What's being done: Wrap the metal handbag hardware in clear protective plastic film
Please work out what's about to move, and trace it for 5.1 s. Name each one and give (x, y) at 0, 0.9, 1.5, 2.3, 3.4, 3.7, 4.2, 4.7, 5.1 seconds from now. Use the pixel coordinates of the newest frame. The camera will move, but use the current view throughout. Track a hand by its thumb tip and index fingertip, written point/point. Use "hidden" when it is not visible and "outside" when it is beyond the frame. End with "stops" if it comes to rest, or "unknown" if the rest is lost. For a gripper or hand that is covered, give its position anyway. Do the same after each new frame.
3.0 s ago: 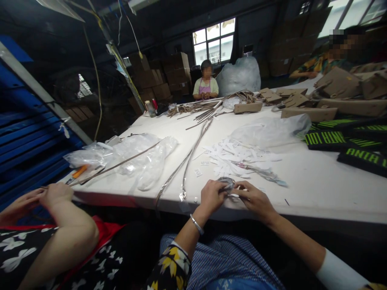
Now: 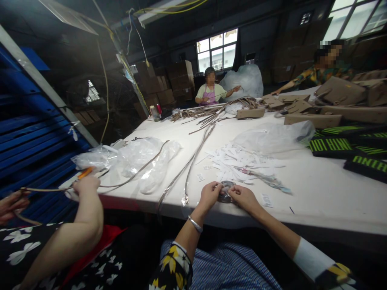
brown strap with metal clasps in clear plastic: (194, 158) (194, 158) (194, 158) (194, 158) (194, 158) (193, 161) (194, 160) (196, 171) (198, 172)
left hand: (222, 186)/(225, 188) (226, 189)/(226, 188) (220, 182)/(217, 180) (225, 189)/(224, 194) (186, 187)/(186, 183) (187, 193)/(183, 192) (190, 186)/(194, 190) (199, 200)/(202, 200) (205, 207)/(208, 206)
right hand: (229, 191)/(231, 197) (232, 192)/(227, 185) (233, 198)/(229, 200) (227, 197)/(223, 196) (330, 170)/(320, 164) (243, 199)/(238, 197) (202, 203)/(197, 203) (197, 225)/(196, 223) (204, 226)/(202, 228)

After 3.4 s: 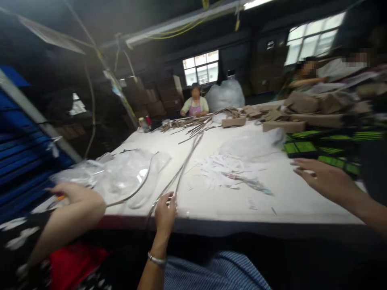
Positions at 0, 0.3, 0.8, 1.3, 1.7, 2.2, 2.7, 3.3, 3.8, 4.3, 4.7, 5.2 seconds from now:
brown strap with metal clasps in clear plastic: (185, 164) (179, 171) (179, 171) (181, 181) (183, 182) (183, 178) (184, 179) (182, 179) (185, 175) (189, 171) (187, 177) (187, 178)
left hand: (173, 198)/(173, 194) (175, 204)/(171, 204) (177, 197)/(181, 200) (186, 210)/(189, 210) (191, 217)/(195, 215) (188, 214)/(199, 215) (200, 220)/(199, 219) (191, 219)/(187, 204) (200, 216)/(206, 211) (201, 210)/(198, 202) (196, 213)/(201, 215) (203, 216)/(203, 214)
right hand: (291, 169)/(285, 164) (227, 203)/(222, 202) (188, 213)/(184, 214) (184, 236)/(184, 235) (191, 236)/(190, 240) (196, 234)/(194, 238) (203, 237)/(199, 234) (200, 238)/(198, 238) (205, 225)/(204, 223) (207, 214)/(209, 214) (211, 229)/(214, 229) (212, 226)/(207, 221)

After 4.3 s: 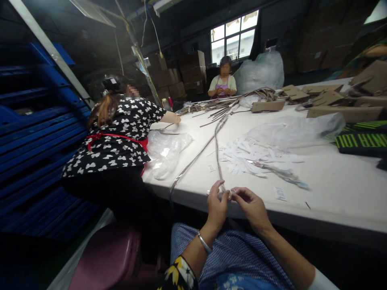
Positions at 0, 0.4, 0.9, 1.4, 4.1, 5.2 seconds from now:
brown strap with metal clasps in clear plastic: (217, 151) (215, 157) (215, 158) (221, 168) (168, 232) (162, 246)
left hand: (227, 191)/(223, 182) (220, 192)/(224, 194) (228, 196)/(227, 194) (226, 214)/(224, 194) outside (150, 269)/(157, 262)
right hand: (233, 194)/(234, 195) (235, 209)/(238, 210) (238, 206)/(231, 201) (239, 217)/(241, 199) (227, 240)/(225, 246) (166, 252)/(163, 248)

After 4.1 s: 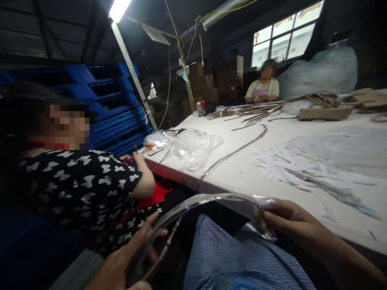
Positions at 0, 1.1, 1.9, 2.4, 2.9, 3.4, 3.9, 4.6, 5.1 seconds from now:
brown strap with metal clasps in clear plastic: (209, 198) (191, 221) (195, 223) (206, 259) (203, 238) (199, 221) (197, 212) (205, 204) (206, 215)
left hand: (157, 271)/(154, 218) (183, 233)/(187, 231) (188, 234)/(190, 235) (200, 255)/(203, 245) (204, 241)/(195, 220) (198, 230)/(198, 214) (197, 223)/(189, 212) (199, 224)/(206, 222) (203, 230)/(211, 243)
right hand: (261, 216)/(257, 225) (194, 226)/(191, 223) (196, 234)/(189, 216) (199, 257)/(206, 276) (198, 233)/(203, 252) (201, 221)/(204, 232) (200, 214)/(201, 223) (210, 210)/(205, 203) (205, 215)/(195, 209)

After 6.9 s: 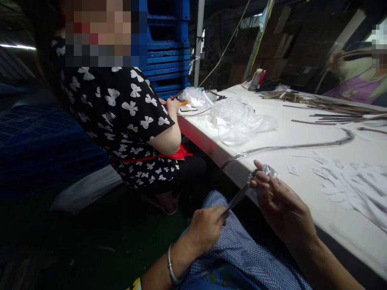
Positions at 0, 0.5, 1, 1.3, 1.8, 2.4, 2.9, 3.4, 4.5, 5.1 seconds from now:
brown strap with metal clasps in clear plastic: (254, 179) (229, 204) (228, 213) (248, 177) (227, 211) (241, 211) (260, 185) (236, 209) (264, 192) (243, 204)
left hand: (228, 215)/(234, 217) (214, 201)/(218, 220) (222, 219)/(224, 203) (226, 210)/(233, 215) (210, 200)/(214, 216) (223, 211)/(228, 210) (240, 228)/(244, 234) (220, 208)/(226, 225) (231, 210)/(237, 212) (236, 210)/(236, 227)
right hand: (269, 178)/(256, 164) (228, 218)/(221, 208) (231, 206)/(228, 223) (260, 181)/(242, 167) (229, 219)/(229, 225) (258, 205)/(241, 220) (252, 195)/(245, 178) (235, 223)/(236, 227) (270, 201)/(255, 180) (240, 224)/(232, 196)

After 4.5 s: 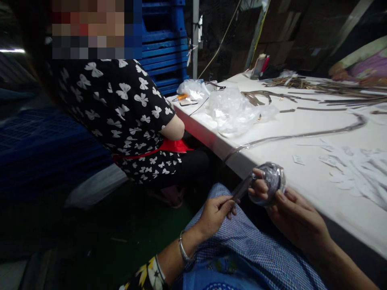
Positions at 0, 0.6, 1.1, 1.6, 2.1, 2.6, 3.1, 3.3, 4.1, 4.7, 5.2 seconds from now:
brown strap with metal clasps in clear plastic: (268, 182) (247, 195) (250, 205) (263, 197) (315, 194) (347, 185) (326, 178) (335, 174) (325, 168) (321, 170) (308, 164)
left hand: (235, 201)/(241, 203) (239, 201)/(240, 217) (248, 212)/(250, 232) (249, 206)/(255, 194) (297, 199)/(303, 193) (337, 192)/(323, 182) (322, 184)/(313, 179) (332, 181)/(322, 178) (329, 176)/(320, 177) (328, 177)/(320, 177) (311, 171)/(306, 171)
right hand: (274, 191)/(258, 171) (244, 214)/(235, 187) (249, 226)/(240, 220) (258, 201)/(251, 185) (308, 199)/(303, 180) (344, 190)/(331, 172) (338, 182)/(312, 166) (340, 179)/(319, 164) (328, 174)/(313, 167) (324, 175)/(308, 169) (312, 171)/(300, 170)

